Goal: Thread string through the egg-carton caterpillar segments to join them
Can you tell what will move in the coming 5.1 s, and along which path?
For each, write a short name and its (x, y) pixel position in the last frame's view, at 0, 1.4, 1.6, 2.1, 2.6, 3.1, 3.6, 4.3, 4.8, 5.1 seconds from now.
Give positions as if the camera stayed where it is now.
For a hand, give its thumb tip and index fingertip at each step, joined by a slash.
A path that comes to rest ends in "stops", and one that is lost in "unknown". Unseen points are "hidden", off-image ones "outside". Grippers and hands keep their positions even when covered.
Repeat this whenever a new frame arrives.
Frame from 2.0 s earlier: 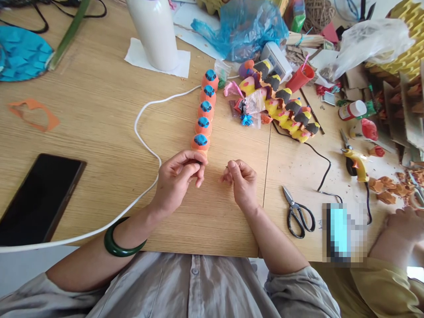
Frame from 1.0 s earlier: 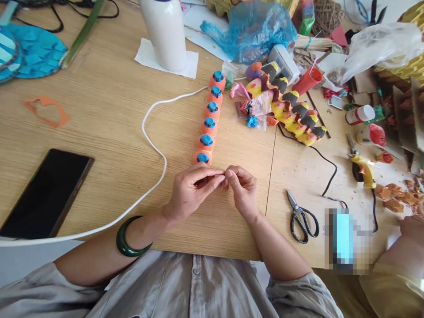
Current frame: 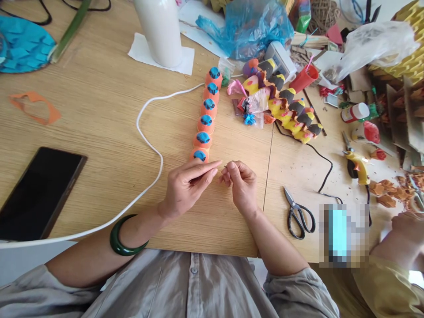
left hand: (216, 170)/(225, 163) (216, 166)/(219, 164) (218, 166)/(220, 164) (218, 169)/(221, 159) (218, 167)/(219, 168) (217, 168)/(220, 160) (217, 169)/(219, 168) (220, 169)/(223, 163) (214, 163)/(216, 163) (214, 163)/(215, 163)
right hand: (228, 161)/(223, 174) (223, 164)/(223, 171) (221, 165)/(222, 170) (222, 165)/(222, 171) (220, 166)/(220, 171) (224, 164)/(223, 173) (220, 166)/(219, 174) (222, 164)/(221, 174) (226, 163)/(221, 172) (223, 166)/(222, 169)

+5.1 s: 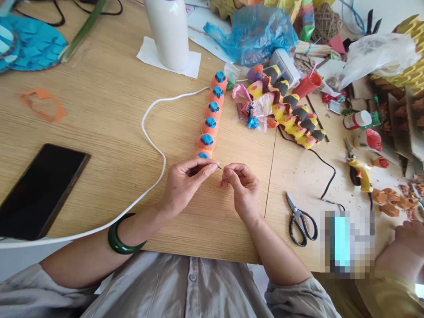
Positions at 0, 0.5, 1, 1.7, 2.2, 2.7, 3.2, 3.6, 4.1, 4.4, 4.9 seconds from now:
right hand: (227, 168)/(225, 171) (226, 170)/(223, 169) (223, 175)/(221, 171) (221, 177)/(222, 173) (223, 175)/(223, 174) (219, 176)/(221, 173) (220, 175)/(223, 171) (224, 173)/(223, 176) (227, 170)/(219, 176) (223, 170)/(221, 176) (225, 168)/(217, 176)

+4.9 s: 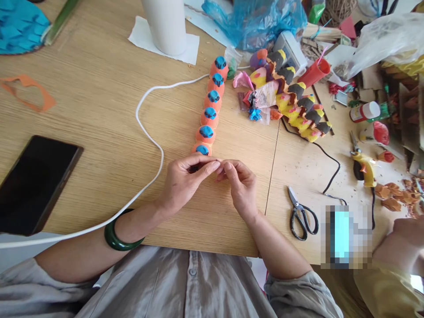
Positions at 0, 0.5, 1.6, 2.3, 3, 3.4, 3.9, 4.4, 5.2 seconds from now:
left hand: (220, 162)/(222, 163) (221, 164)/(225, 162) (221, 164)/(223, 166) (220, 165)/(220, 166) (218, 161)/(219, 163) (219, 165)/(224, 164) (219, 165)/(221, 166) (227, 167)/(222, 172) (223, 163)/(224, 169)
right hand: (226, 162)/(218, 171) (223, 163)/(219, 171) (223, 162)/(221, 173) (228, 159)/(222, 171) (224, 164)/(221, 167) (224, 164)/(220, 168) (221, 165)/(217, 172) (224, 173)/(218, 163) (234, 156)/(232, 175)

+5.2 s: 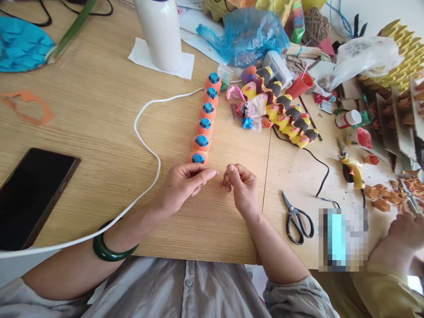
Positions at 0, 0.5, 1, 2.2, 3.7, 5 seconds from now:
left hand: (217, 170)/(219, 176) (217, 176)/(220, 177) (211, 166)/(217, 167) (223, 179)/(222, 171) (213, 170)/(218, 166) (215, 171)/(214, 175)
right hand: (228, 163)/(227, 182) (227, 167)/(217, 183) (228, 164)/(225, 176) (222, 166)/(222, 183) (220, 168)/(220, 173) (218, 171)/(220, 170)

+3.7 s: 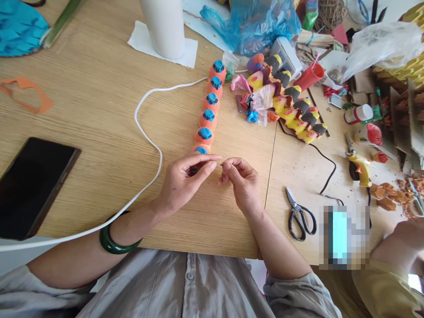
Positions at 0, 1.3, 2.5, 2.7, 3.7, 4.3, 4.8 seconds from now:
left hand: (217, 163)/(221, 159) (219, 164)/(218, 169) (220, 164)/(212, 177) stops
right hand: (224, 162)/(223, 167) (222, 165)/(223, 164) (220, 167)/(219, 168) (220, 169)/(218, 170) (223, 168)/(218, 169) (221, 169)/(216, 169) (219, 170)/(217, 169)

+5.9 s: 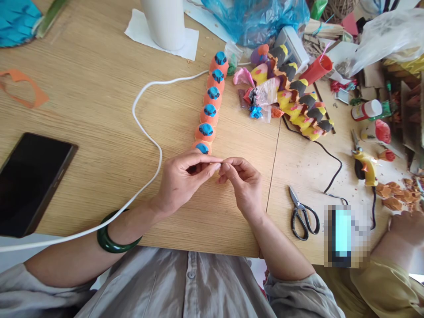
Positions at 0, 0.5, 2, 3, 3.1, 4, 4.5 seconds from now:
left hand: (219, 165)/(222, 162) (221, 164)/(221, 162) (220, 164)/(219, 166) (218, 158)/(221, 165) (219, 158)/(221, 166) (225, 170)/(224, 172) (223, 165)/(223, 165)
right hand: (223, 163)/(221, 166) (223, 162)/(221, 166) (223, 162)/(224, 166) (233, 154)/(233, 175) (231, 155)/(230, 170) (223, 161)/(225, 177) (224, 160)/(224, 171)

